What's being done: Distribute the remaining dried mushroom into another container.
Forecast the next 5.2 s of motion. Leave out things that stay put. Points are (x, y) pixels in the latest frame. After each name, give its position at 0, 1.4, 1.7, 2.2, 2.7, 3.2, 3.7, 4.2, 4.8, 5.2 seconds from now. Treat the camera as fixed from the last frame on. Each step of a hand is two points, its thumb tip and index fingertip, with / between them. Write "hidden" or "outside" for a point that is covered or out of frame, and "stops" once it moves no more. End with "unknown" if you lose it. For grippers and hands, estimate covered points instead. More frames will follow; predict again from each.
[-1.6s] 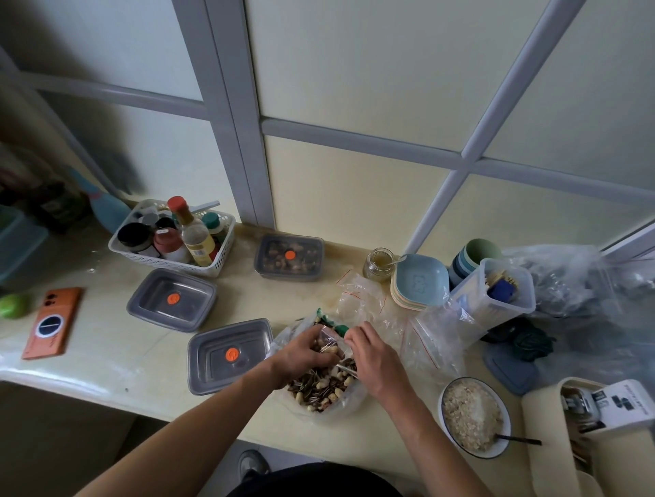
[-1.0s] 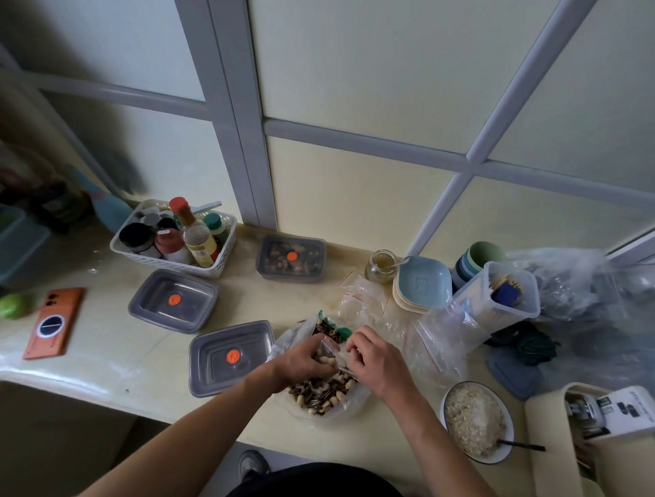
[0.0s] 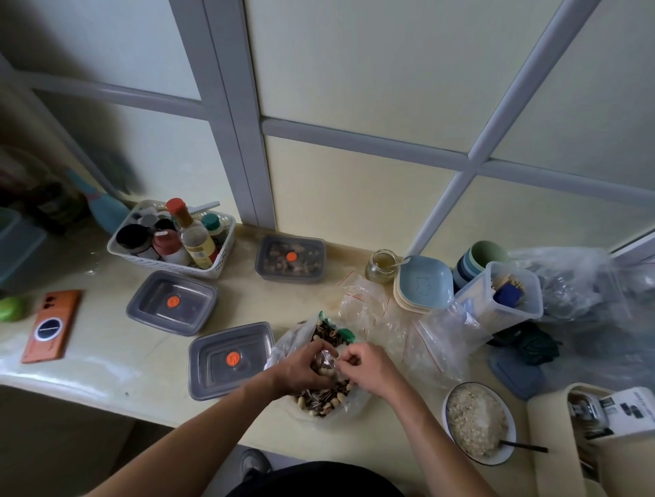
left hand: (335, 384)/(335, 358) (335, 359)/(338, 358) (334, 356)/(334, 361) (334, 354)/(335, 359) (339, 361)/(338, 366) (337, 361)/(335, 366) (338, 359)/(338, 364) (335, 353)/(334, 360) (338, 357)/(340, 363) (339, 358)/(340, 364)

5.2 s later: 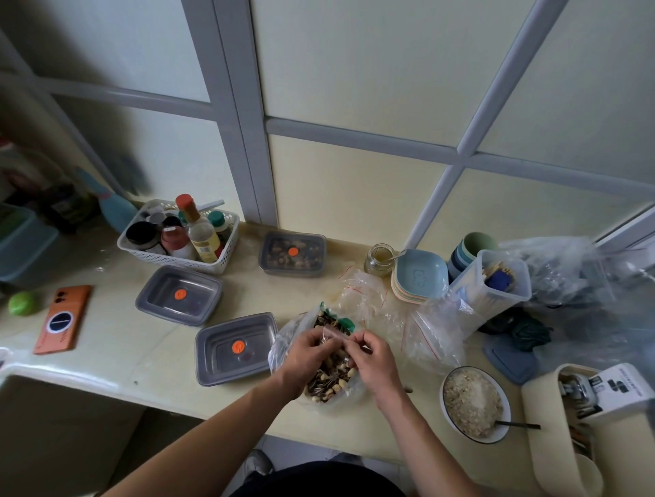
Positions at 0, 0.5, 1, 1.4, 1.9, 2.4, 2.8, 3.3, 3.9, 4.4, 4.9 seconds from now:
small filled zip bag: (334, 344) (334, 345) (332, 344) (333, 344) (333, 344) (334, 346) (336, 346) (337, 345) (344, 344) (344, 348) (285, 363)
left hand: (340, 341)/(341, 346) (336, 336)/(336, 346) (334, 331)/(336, 341) (330, 330)/(333, 336) (333, 329)/(336, 335) (337, 332)/(339, 341) (337, 333)/(340, 341) (336, 331)/(337, 341) (345, 336)/(345, 338) (344, 357)/(341, 338) (277, 358)/(282, 360)
right hand: (346, 342)/(348, 349) (344, 339)/(348, 349) (340, 338)/(342, 344) (343, 337)/(345, 346) (339, 334)/(341, 341) (338, 336)/(342, 343) (341, 340)/(344, 347) (343, 337)/(347, 346) (353, 336)/(351, 345) (357, 340)/(349, 342) (280, 380)/(284, 358)

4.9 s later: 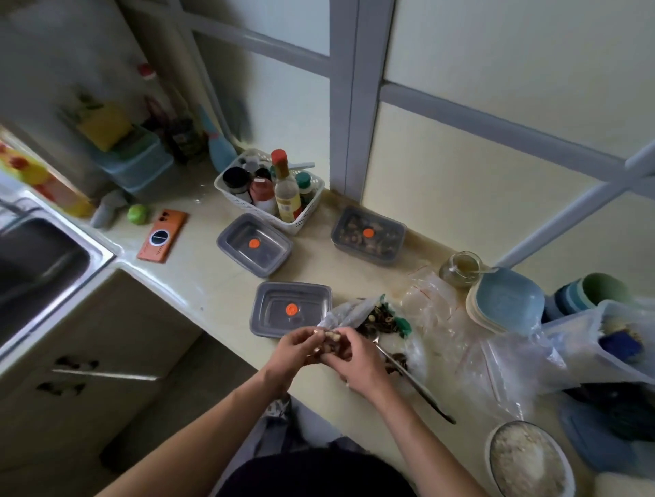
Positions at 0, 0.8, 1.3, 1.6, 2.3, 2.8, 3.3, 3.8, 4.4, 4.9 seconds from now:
small filled zip bag: (330, 342) (274, 306) (272, 305) (271, 309) (262, 285) (298, 311) (312, 313) stops
clear lid with orange valve: (292, 309) (292, 310) (291, 309) (292, 312) (338, 262) (349, 251) (323, 265) stops
left hand: (323, 335)/(328, 338) (274, 294)/(272, 298) (273, 296)/(271, 300) (270, 297)/(268, 299) (255, 274)/(257, 279) (295, 304)/(294, 308) (309, 309)/(305, 310) (313, 318)/(316, 319) (343, 330)/(343, 327) (318, 319)/(318, 312)
right hand: (320, 357)/(329, 337) (305, 304)/(329, 290) (304, 302)/(330, 285) (312, 304)/(327, 296) (370, 296)/(364, 277) (385, 258)/(379, 260) (350, 292)/(346, 295) (336, 308)/(335, 306) (416, 351)/(411, 346) (445, 330)/(436, 322)

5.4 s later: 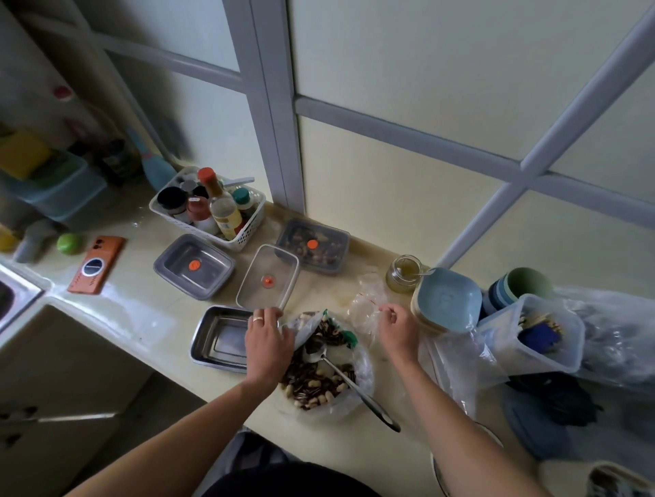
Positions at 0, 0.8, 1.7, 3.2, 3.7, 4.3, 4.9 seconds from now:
small clear zip bag: (372, 312) (336, 354) (331, 367) (337, 377) (330, 382) (325, 382) (304, 368)
left hand: (286, 329)/(281, 318) (333, 358)/(326, 356) (320, 371)/(318, 358) (336, 388)/(327, 369) (333, 405)/(326, 374) (333, 402)/(326, 389) (304, 371)/(301, 360)
right hand: (388, 311)/(379, 308) (347, 363)/(343, 354) (342, 370)/(341, 366) (344, 367)/(344, 372) (330, 388)/(325, 376) (338, 379)/(329, 382) (366, 398)/(375, 396)

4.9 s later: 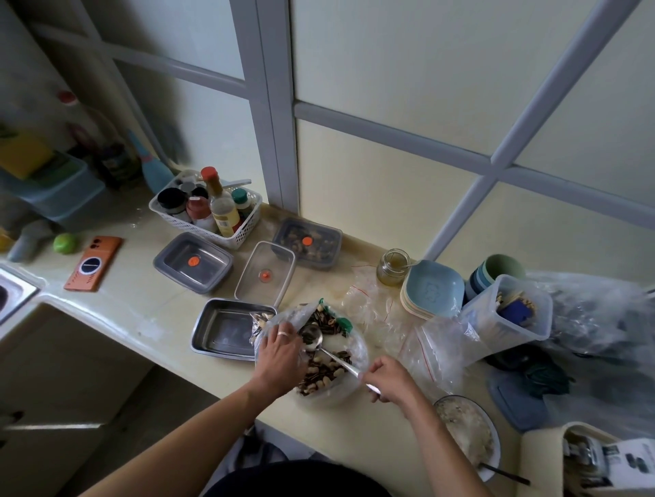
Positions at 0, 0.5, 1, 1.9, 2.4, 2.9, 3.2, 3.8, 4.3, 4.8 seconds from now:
small clear zip bag: (303, 354) (304, 367) (302, 385) (305, 352) (314, 343) (323, 342) (327, 336) (326, 333) (325, 328) (326, 327)
long metal spoon: (346, 366) (341, 331) (335, 335) (361, 339) (374, 317) (372, 307) (364, 293) (335, 307) (310, 309) (304, 311)
left hand: (303, 355)/(300, 346) (309, 380)/(311, 368) (304, 400)/(306, 390) (319, 363)/(314, 359) (312, 350)/(307, 350) (335, 355)/(323, 338) (338, 350)/(331, 333) (339, 344)/(333, 326) (343, 333)/(333, 321) (345, 330)/(335, 316)
right hand: (362, 378)/(370, 376) (361, 331)/(360, 330) (347, 325)/(342, 329) (376, 318)/(365, 332) (394, 298)/(381, 315) (389, 291)/(378, 306) (356, 291)/(360, 306) (336, 304)/(344, 301) (334, 302)/(341, 302) (334, 311)/(337, 311)

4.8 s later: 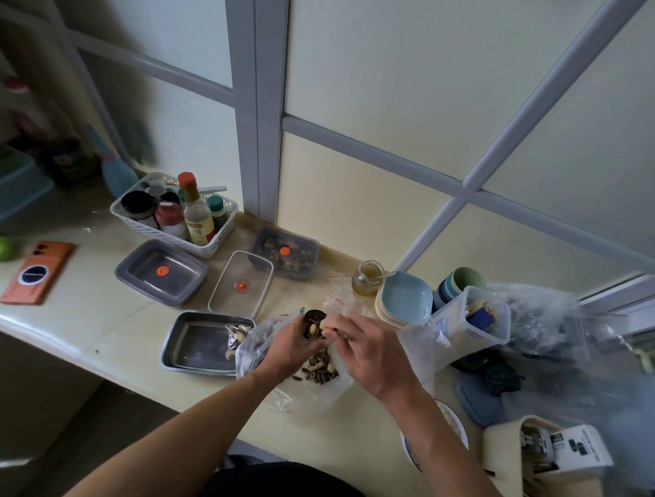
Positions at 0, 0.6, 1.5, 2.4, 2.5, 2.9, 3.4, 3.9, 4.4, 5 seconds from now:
small clear zip bag: (310, 338) (308, 334) (297, 339) (294, 347) (294, 350) (301, 357) (306, 356) (311, 351) stops
long metal spoon: (324, 326) (328, 327) (361, 342) (365, 367) (361, 364) (355, 351) (365, 336) (363, 334) (362, 340) (345, 343)
left hand: (329, 340)/(318, 327) (323, 342)/(311, 332) (309, 342)/(302, 334) (308, 351)/(302, 343) (308, 356)/(302, 348) (314, 370)/(306, 353) (313, 358)/(312, 353) (322, 351)/(312, 348) (325, 359)/(313, 346) (324, 353)/(312, 344)
right hand: (331, 323)/(331, 323) (335, 332)/(336, 327) (379, 324)/(374, 336) (397, 354)/(383, 367) (387, 352)/(378, 362) (375, 350)/(367, 353) (393, 330)/(378, 334) (389, 325)/(375, 331) (386, 327)/(374, 335) (352, 350)/(349, 348)

